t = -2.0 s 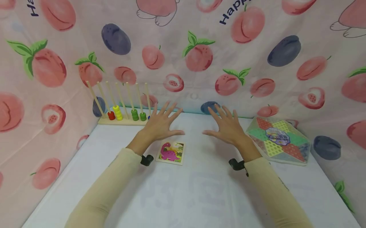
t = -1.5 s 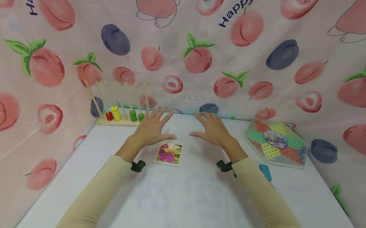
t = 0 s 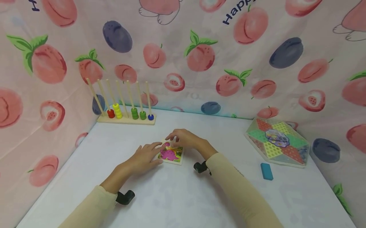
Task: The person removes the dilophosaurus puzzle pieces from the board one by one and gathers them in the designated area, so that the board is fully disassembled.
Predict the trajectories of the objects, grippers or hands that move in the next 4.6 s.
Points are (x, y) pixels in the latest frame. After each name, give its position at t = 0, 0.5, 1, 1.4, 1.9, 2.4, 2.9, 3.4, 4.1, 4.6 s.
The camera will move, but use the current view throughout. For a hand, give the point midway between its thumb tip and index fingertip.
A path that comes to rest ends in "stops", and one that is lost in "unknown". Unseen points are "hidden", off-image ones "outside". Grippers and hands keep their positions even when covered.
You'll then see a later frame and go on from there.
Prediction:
left hand: (166, 154) (168, 162) stops

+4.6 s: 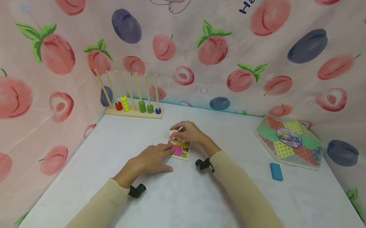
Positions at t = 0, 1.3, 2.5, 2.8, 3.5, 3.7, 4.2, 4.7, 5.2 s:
pink dinosaur head puzzle piece: (174, 134) (210, 135) stops
right hand: (173, 132) (212, 134) (212, 136) (212, 136) (211, 134) (205, 131) (181, 137) (178, 139) (178, 140)

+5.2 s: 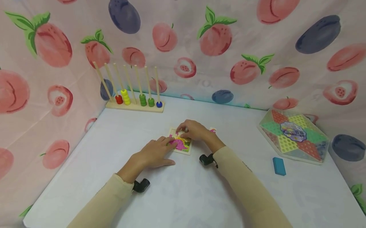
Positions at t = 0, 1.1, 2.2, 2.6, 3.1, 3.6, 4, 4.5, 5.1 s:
cream puzzle piece with pink tip: (181, 134) (181, 133) (181, 127) (200, 116) (222, 122) (224, 133) stops
right hand: (179, 135) (179, 134) (182, 125) (202, 116) (224, 122) (228, 132) stops

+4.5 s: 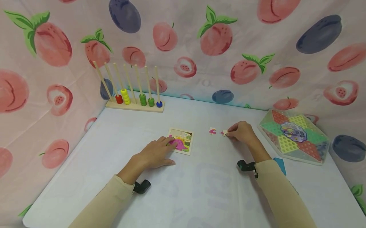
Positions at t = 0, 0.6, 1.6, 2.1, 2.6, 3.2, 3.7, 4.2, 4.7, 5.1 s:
cream and dark green puzzle piece: (188, 134) (188, 134) (188, 134) (188, 134) (188, 136) (188, 136) (188, 135) (188, 134) (191, 128) (205, 119)
right hand: (228, 133) (229, 134) (206, 128) (188, 136) (186, 138) (187, 138) (187, 137) (186, 137) (190, 128) (205, 120)

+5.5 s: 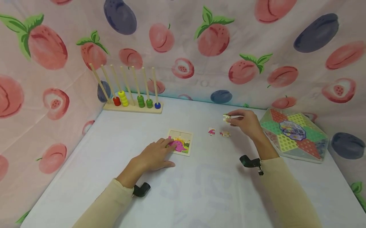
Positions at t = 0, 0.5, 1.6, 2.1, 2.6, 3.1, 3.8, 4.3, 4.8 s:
cream and dark green puzzle piece: (226, 118) (240, 133) stops
right hand: (227, 118) (241, 131) (241, 136) (241, 136) (240, 132) (212, 126) (178, 134) (175, 137) (175, 138)

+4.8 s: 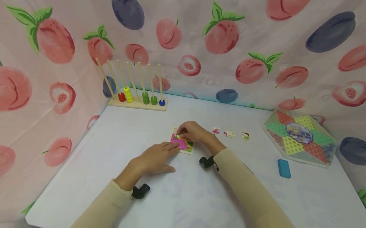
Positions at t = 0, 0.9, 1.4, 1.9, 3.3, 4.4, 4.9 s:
magenta dinosaur body puzzle piece: (176, 137) (176, 134) (176, 132) (180, 128) (214, 137) (214, 141) (214, 141)
right hand: (179, 136) (179, 133) (181, 132) (185, 127) (218, 137) (216, 141) (216, 142)

